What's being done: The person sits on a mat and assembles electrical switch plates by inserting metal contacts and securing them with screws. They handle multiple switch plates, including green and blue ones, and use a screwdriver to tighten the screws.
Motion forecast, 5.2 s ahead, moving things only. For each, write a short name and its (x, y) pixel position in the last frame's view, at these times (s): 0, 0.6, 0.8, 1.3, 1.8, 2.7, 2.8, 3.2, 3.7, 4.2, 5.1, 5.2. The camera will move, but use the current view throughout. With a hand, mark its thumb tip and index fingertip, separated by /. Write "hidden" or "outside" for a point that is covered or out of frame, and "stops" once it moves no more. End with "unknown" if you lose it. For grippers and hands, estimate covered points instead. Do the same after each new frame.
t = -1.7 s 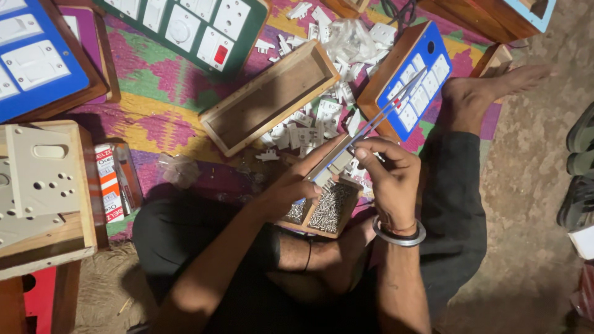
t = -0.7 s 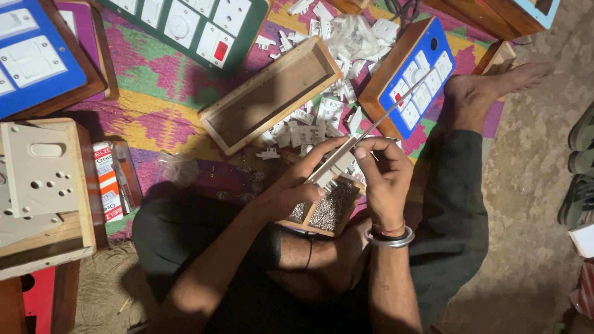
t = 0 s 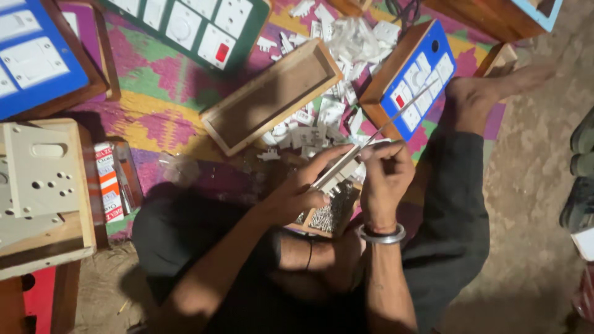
blue switchboard faceplate with fitted socket: (373, 137) (378, 139) (381, 142) (377, 141) (372, 142) (324, 102) (325, 103) (307, 103) (319, 100) (312, 104) stops
left hand: (324, 200)/(350, 146) (327, 208)/(354, 148) (327, 214)/(360, 161) (326, 217)/(360, 166) (324, 214)/(352, 161) (278, 145)/(310, 147) (278, 147)/(309, 141) (273, 149)/(306, 128) (291, 170)/(298, 119) (280, 161)/(298, 121) (284, 169)/(288, 108) (285, 170)/(292, 112)
right hand: (368, 152)/(376, 155) (377, 155)/(382, 154) (391, 168)/(381, 152) (365, 175)/(369, 146) (365, 162)/(364, 148) (298, 208)/(300, 198) (293, 214)/(293, 205) (296, 208)/(294, 203) (316, 182)/(311, 177) (312, 181)/(312, 176) (305, 184)/(310, 178) (306, 183)/(310, 178)

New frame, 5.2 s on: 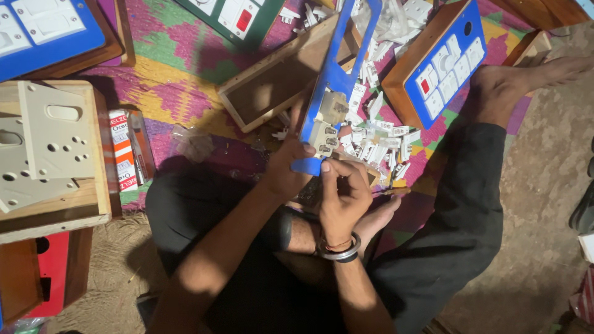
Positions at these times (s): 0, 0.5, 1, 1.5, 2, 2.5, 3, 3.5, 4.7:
blue switchboard faceplate with fitted socket: (336, 82) (346, 83) (389, 103) (408, 91) (376, 83) (369, 77) (365, 76) (370, 74) (366, 70)
left hand: (307, 150)/(318, 89) (300, 140)/(338, 127) (312, 145)/(358, 136) (334, 139)/(335, 117) (326, 127)/(322, 108) (326, 130)/(320, 112) (325, 132)/(318, 113) (331, 136)/(322, 118) (326, 132)/(317, 114)
right hand: (325, 166)/(329, 161) (348, 164)/(343, 155) (421, 114)/(407, 123) (438, 105)/(422, 127) (318, 200)/(312, 185) (297, 197)/(292, 189) (336, 168)/(334, 164) (349, 142)/(345, 140) (341, 142)/(345, 133)

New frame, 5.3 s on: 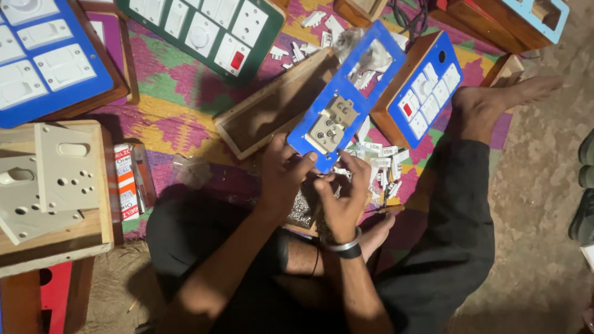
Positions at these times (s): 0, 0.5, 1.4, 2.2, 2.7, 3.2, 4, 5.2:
blue switchboard faceplate with fitted socket: (347, 97) (341, 94) (319, 63) (340, 97) (361, 120) (358, 117) (364, 119) (359, 124)
left hand: (315, 155)/(305, 141) (312, 155)/(300, 130) (303, 135)/(288, 122) (310, 150)/(302, 131) (323, 165)/(320, 155) (325, 166)/(318, 145) stops
right hand: (313, 181)/(335, 164) (321, 186)/(338, 155) (314, 183)/(316, 180) (318, 190)/(317, 186) (332, 153)/(332, 145) (332, 152)/(332, 144) (331, 151)/(334, 145) (332, 160)/(341, 151)

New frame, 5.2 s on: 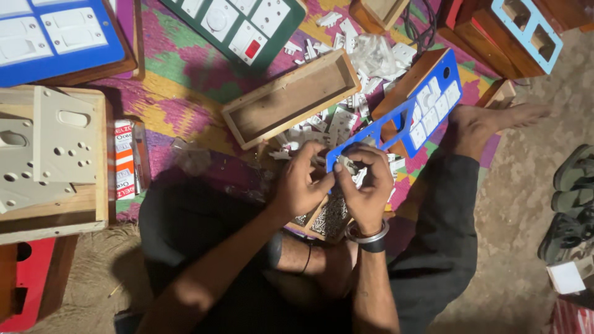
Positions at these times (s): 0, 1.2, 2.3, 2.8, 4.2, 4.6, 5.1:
blue switchboard faceplate with fitted socket: (371, 133) (373, 136) (379, 135) (374, 144) (374, 151) (372, 157) (416, 161)
left hand: (333, 173)/(328, 151) (334, 177)/(330, 152) (334, 171)/(334, 152) (336, 172)/(334, 150) (335, 182)/(332, 158) (335, 184)/(334, 162) (334, 192)/(345, 181)
right hand: (339, 165)/(350, 158) (339, 162)/(346, 158) (341, 157)/(349, 155) (340, 161)/(348, 156) (343, 168)/(349, 162) (341, 170)/(347, 165) (457, 188)/(437, 169)

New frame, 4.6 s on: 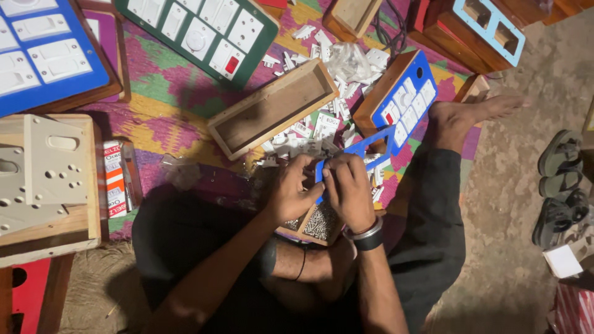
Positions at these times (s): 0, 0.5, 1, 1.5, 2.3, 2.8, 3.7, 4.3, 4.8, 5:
blue switchboard faceplate with fitted socket: (354, 155) (394, 154) (331, 156) (313, 145) (319, 146) (330, 135) (339, 172) (333, 163) (316, 177) (305, 180)
beige switch-and-socket module: (56, 161) (56, 161) (56, 161) (56, 161) outside (47, 205) (374, 178) (371, 171) (357, 179) (345, 180)
left hand: (323, 184)/(319, 164) (321, 192)/(329, 181) (318, 177)/(302, 128) (298, 156)/(275, 108) (292, 160)/(292, 121) (296, 159)/(296, 125) (305, 173)/(327, 138) (318, 149)/(329, 133) (338, 213)/(344, 148) (327, 205)/(336, 148)
right hand: (325, 170)/(330, 165) (434, 175)/(414, 159) (359, 175)/(349, 164) (363, 162)/(350, 153) (26, 180)/outside (158, 184)/(134, 184) (384, 163)/(384, 151) (405, 186)/(405, 181) (388, 181)/(363, 181) (380, 180)/(357, 187)

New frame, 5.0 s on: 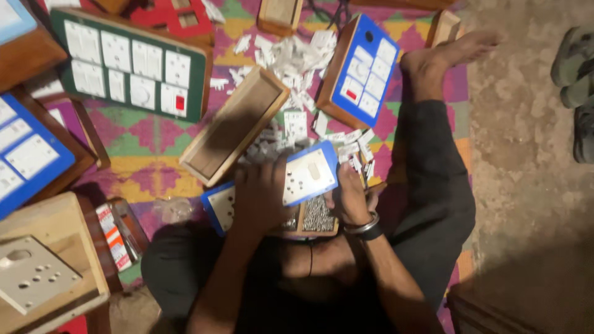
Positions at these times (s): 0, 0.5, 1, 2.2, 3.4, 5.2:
blue switchboard faceplate with fitted socket: (271, 187) (259, 183) (260, 185) (262, 184) (249, 171) hidden
beige switch-and-socket module: (304, 176) (289, 167) (291, 170) (290, 170) (290, 153) hidden
left hand: (297, 204)/(282, 151) (283, 196)/(264, 149) (285, 197)/(268, 150) (287, 198)/(278, 150) (283, 174)/(268, 124) (318, 219)/(312, 163)
right hand: (348, 163)/(330, 176) (310, 212)/(315, 200) (323, 201)/(322, 194) (319, 170)/(319, 162) (351, 179)/(349, 170) outside

